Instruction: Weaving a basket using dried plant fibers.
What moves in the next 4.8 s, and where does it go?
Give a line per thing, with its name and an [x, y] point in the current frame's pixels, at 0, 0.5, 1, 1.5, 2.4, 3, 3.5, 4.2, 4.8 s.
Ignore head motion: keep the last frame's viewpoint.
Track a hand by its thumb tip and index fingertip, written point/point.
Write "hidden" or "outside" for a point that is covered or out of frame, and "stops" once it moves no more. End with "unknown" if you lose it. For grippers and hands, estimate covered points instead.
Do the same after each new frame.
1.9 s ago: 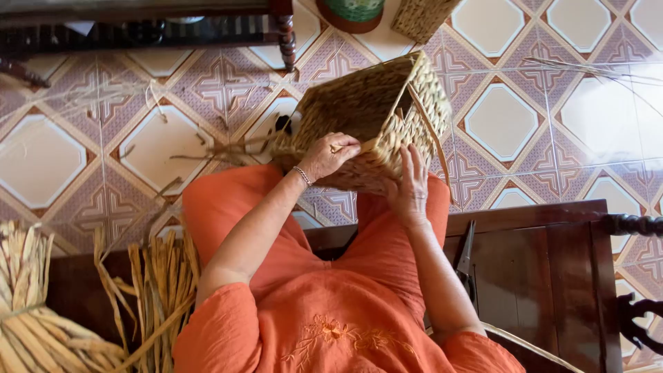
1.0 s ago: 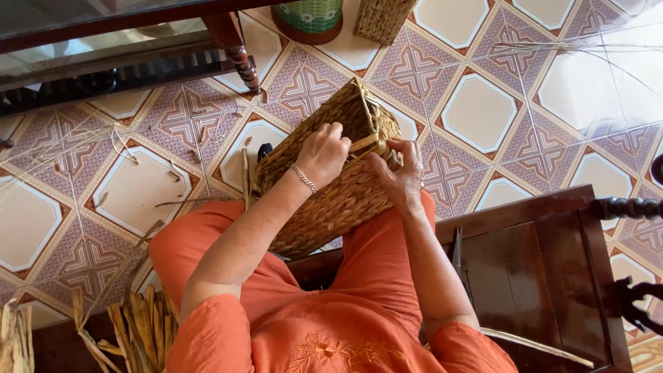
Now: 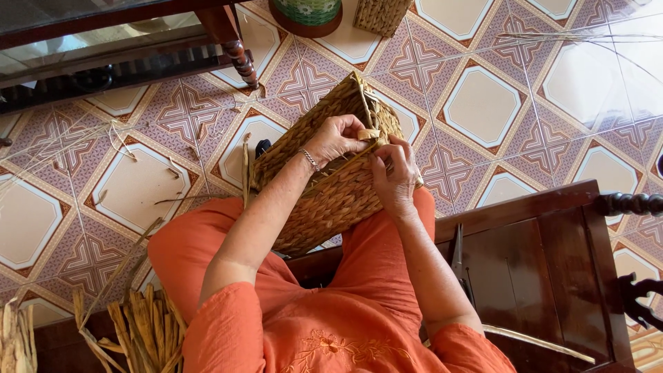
short flat fiber strip: [369, 135] [368, 135] [376, 154] [373, 156] [369, 145] [367, 145] [367, 146] [369, 146] [367, 164]
left hand: [367, 145]/[365, 134] [368, 145]/[370, 139] [365, 158]/[364, 141] [363, 158]/[359, 147] [359, 142]/[356, 138] [352, 137]/[357, 133] [360, 150]/[363, 140] [365, 151]/[367, 141] [355, 165]/[367, 150]
right hand: [377, 156]/[382, 152] [372, 157]/[373, 150] [388, 173]/[395, 173] [379, 164]/[380, 179] [377, 149]/[381, 145] [375, 160]/[385, 142] [370, 160]/[382, 158] [368, 164]/[374, 159] [372, 180]/[372, 178]

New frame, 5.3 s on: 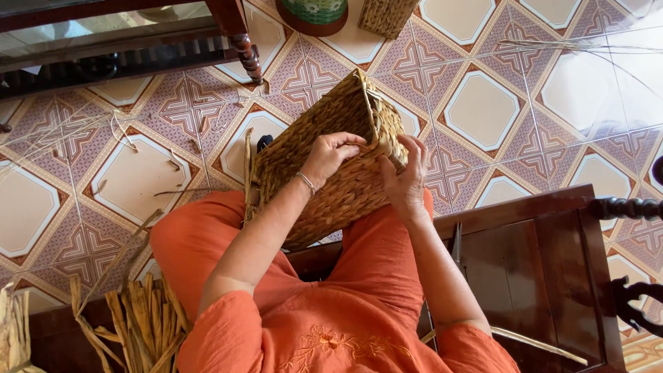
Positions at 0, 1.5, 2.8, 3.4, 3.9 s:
right hand: [383, 157]/[398, 136] [373, 155]/[395, 142] [368, 160]/[376, 155] [369, 159]/[373, 161] [368, 154]/[373, 157]

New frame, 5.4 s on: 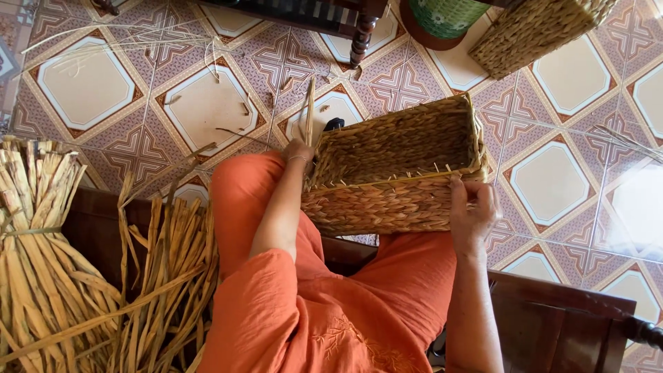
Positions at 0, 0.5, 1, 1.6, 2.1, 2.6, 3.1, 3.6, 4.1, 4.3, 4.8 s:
rectangular woven basket: [394, 168] [400, 161] [400, 159] [406, 167] [407, 161] [415, 160] [405, 136] [405, 137] [405, 164] stops
bent dried stalk scrap: [309, 114] [265, 90] [288, 115] stops
handful of dried stalks: hidden hidden hidden [175, 220] [175, 217] [163, 197] [165, 226] [150, 205] [171, 211] [179, 215] [185, 191]
left hand: [312, 150]/[303, 149] [299, 132]/[295, 136] [225, 149]/[224, 144] [181, 230]/[166, 231] [180, 227]/[170, 230] [172, 205]/[168, 195] [200, 211]/[200, 212] [161, 209]/[155, 211] [178, 212]/[173, 212] [189, 216]/[186, 210] [191, 205]/[182, 206]
right hand: [456, 184]/[463, 188] [456, 170]/[507, 142] [460, 161]/[509, 141] [478, 173]/[509, 164] [475, 169]/[503, 157] [483, 159]/[512, 144] [472, 133]/[499, 117] [478, 140]/[490, 128] [289, 182]/[282, 168] [212, 211]/[206, 186] [390, 66]/[393, 69]

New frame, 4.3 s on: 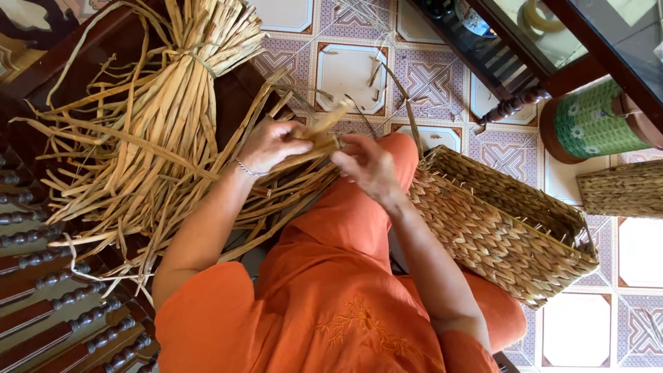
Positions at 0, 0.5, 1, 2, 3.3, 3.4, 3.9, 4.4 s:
long dried fiber strand: hidden [454, 148] [647, 229] outside outside outside outside outside
left hand: [309, 149]/[308, 143] [293, 145]/[285, 141] [476, 146]/[502, 136] outside outside/[656, 366] outside outside [507, 303]/[499, 312]
right hand: [337, 157]/[344, 136] [576, 146]/[578, 150] outside [645, 296]/[636, 288] outside outside outside [579, 365]/[592, 368]

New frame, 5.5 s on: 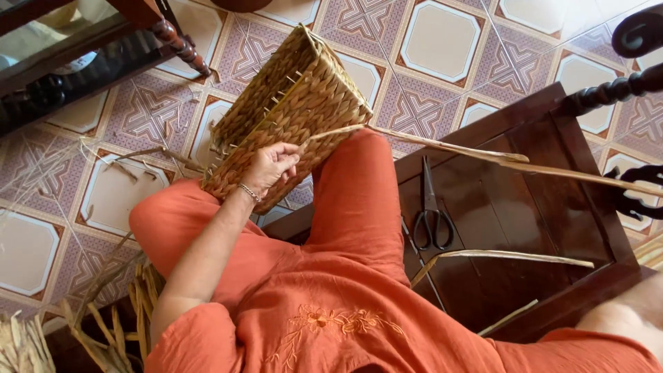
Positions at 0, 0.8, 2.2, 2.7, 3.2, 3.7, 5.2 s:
long dried fiber strand: [414, 139] [324, 142] [309, 158] [294, 168] [264, 166] [252, 164] [428, 168]
thin split fiber strip: [580, 176] [511, 222] stops
left hand: [298, 159]/[303, 160] [168, 136]/[198, 106] [296, 149]/[305, 142] [261, 134]/[270, 128] [190, 132]/[197, 126] [152, 136]/[160, 136] [311, 133]/[315, 135]
right hand: [449, 168]/[463, 135] [351, 155]/[351, 150] [320, 168]/[324, 169] [304, 187]/[307, 184] [306, 187]/[307, 190] [311, 180]/[314, 182] [322, 143]/[327, 142]

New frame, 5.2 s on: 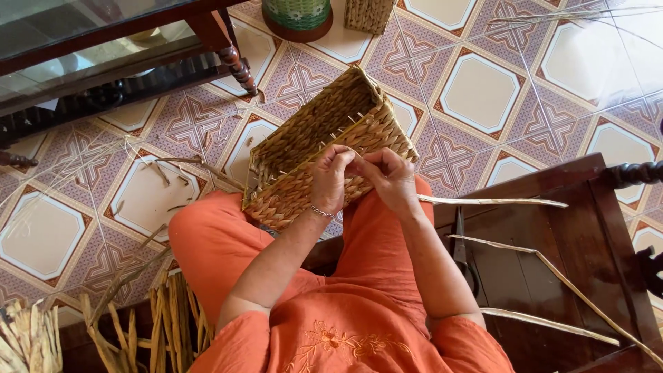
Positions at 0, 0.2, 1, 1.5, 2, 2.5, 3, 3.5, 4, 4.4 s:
rectangular woven basket: [326, 147] [326, 147] [328, 158] [331, 159] [331, 158] [329, 161] [330, 158] [332, 161] stops
long dried fiber strand: [461, 201] [469, 205] [495, 209] [492, 212] [494, 211] [495, 212] [495, 209] [475, 221] [484, 216] [440, 232]
left hand: [349, 152]/[353, 154] [357, 150]/[364, 153] [385, 119]/[384, 118] [386, 125]/[385, 128] [383, 120]/[387, 122] [381, 119]/[381, 120] [373, 120]/[375, 120] [383, 131]/[386, 111] [387, 138]/[382, 133] [379, 138]/[377, 133]
right hand: [359, 163]/[363, 163] [370, 158]/[374, 162] [393, 123]/[396, 131] [396, 128]/[400, 137] [396, 125]/[401, 131] [388, 126]/[397, 134] [397, 140]/[405, 144] [410, 166]/[421, 169] [421, 163]/[432, 170] [369, 179]/[377, 188]

